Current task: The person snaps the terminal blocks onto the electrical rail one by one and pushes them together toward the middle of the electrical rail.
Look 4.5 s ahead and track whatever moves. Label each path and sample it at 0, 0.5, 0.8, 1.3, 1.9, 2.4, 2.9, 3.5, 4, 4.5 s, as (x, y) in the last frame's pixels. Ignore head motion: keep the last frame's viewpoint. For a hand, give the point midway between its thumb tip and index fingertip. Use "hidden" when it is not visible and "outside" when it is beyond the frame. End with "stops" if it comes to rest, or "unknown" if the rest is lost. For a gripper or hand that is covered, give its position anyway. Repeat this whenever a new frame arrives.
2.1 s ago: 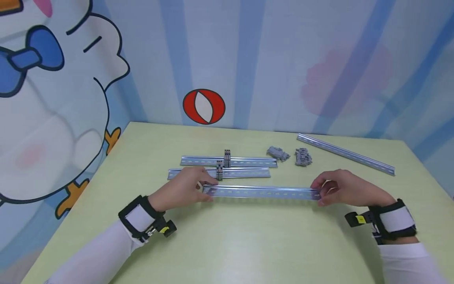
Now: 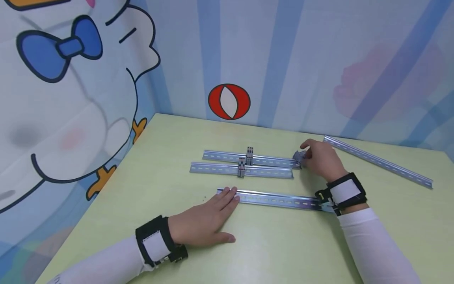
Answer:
gray terminal block: (300, 159) (307, 163) (320, 181) (332, 204) (330, 202) (330, 200) stops
right hand: (296, 154) (303, 160) (312, 174) (324, 197) (321, 195) (319, 191) (320, 189) (322, 190) stops

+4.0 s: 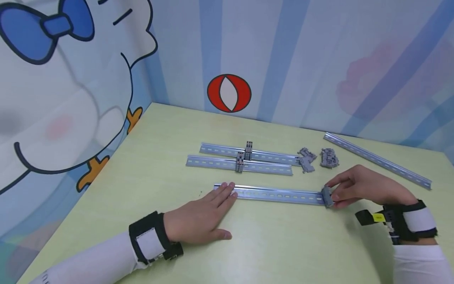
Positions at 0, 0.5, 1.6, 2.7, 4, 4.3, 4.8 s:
gray terminal block: (327, 196) (327, 197) (309, 194) (295, 193) (270, 192) stops
right hand: (321, 189) (322, 189) (305, 188) (292, 186) (267, 185) (267, 184) (290, 169)

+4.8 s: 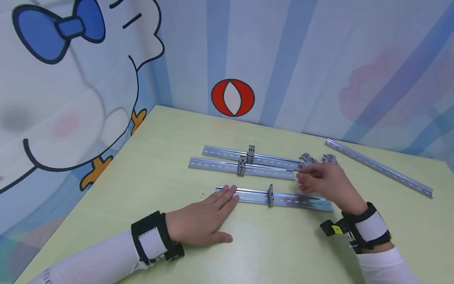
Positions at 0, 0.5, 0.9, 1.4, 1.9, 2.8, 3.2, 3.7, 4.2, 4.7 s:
gray terminal block: (308, 170) (308, 170) (312, 177) (314, 178) (314, 179) (330, 191) (333, 200) stops
right hand: (292, 173) (303, 173) (304, 179) (307, 178) (309, 179) (321, 183) (324, 192) (323, 193) stops

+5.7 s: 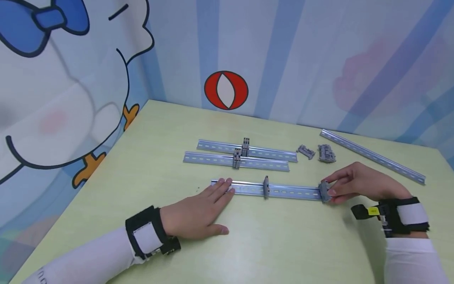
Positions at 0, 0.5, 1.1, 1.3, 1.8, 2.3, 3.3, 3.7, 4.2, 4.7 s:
gray terminal block: (324, 192) (324, 191) (320, 191) (317, 191) (308, 190) (298, 189) (277, 187) (272, 187) stops
right hand: (318, 185) (318, 186) (314, 185) (312, 185) (303, 184) (293, 183) (275, 181) (269, 180) (265, 179) (270, 175)

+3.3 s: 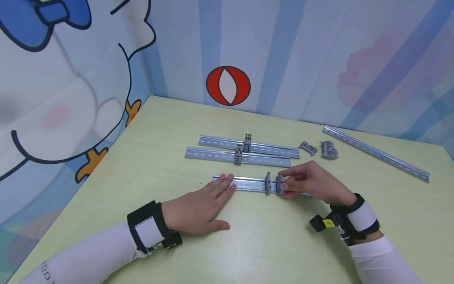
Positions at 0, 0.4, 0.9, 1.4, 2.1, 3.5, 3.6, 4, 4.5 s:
gray terminal block: (308, 148) (308, 148) (308, 148) (308, 148) (308, 148) (329, 176) (330, 178) (335, 186) (333, 189)
right hand: (277, 177) (271, 176) (267, 176) (272, 172) (295, 158) (320, 170) (321, 172) (325, 178) (324, 182)

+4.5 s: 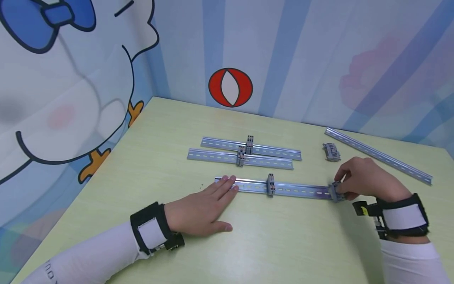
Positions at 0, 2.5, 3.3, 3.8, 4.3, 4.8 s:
gray terminal block: (336, 191) (330, 191) (324, 190) (316, 189) (306, 188) (301, 187)
right hand: (326, 184) (322, 183) (317, 181) (309, 181) (301, 181) (297, 180)

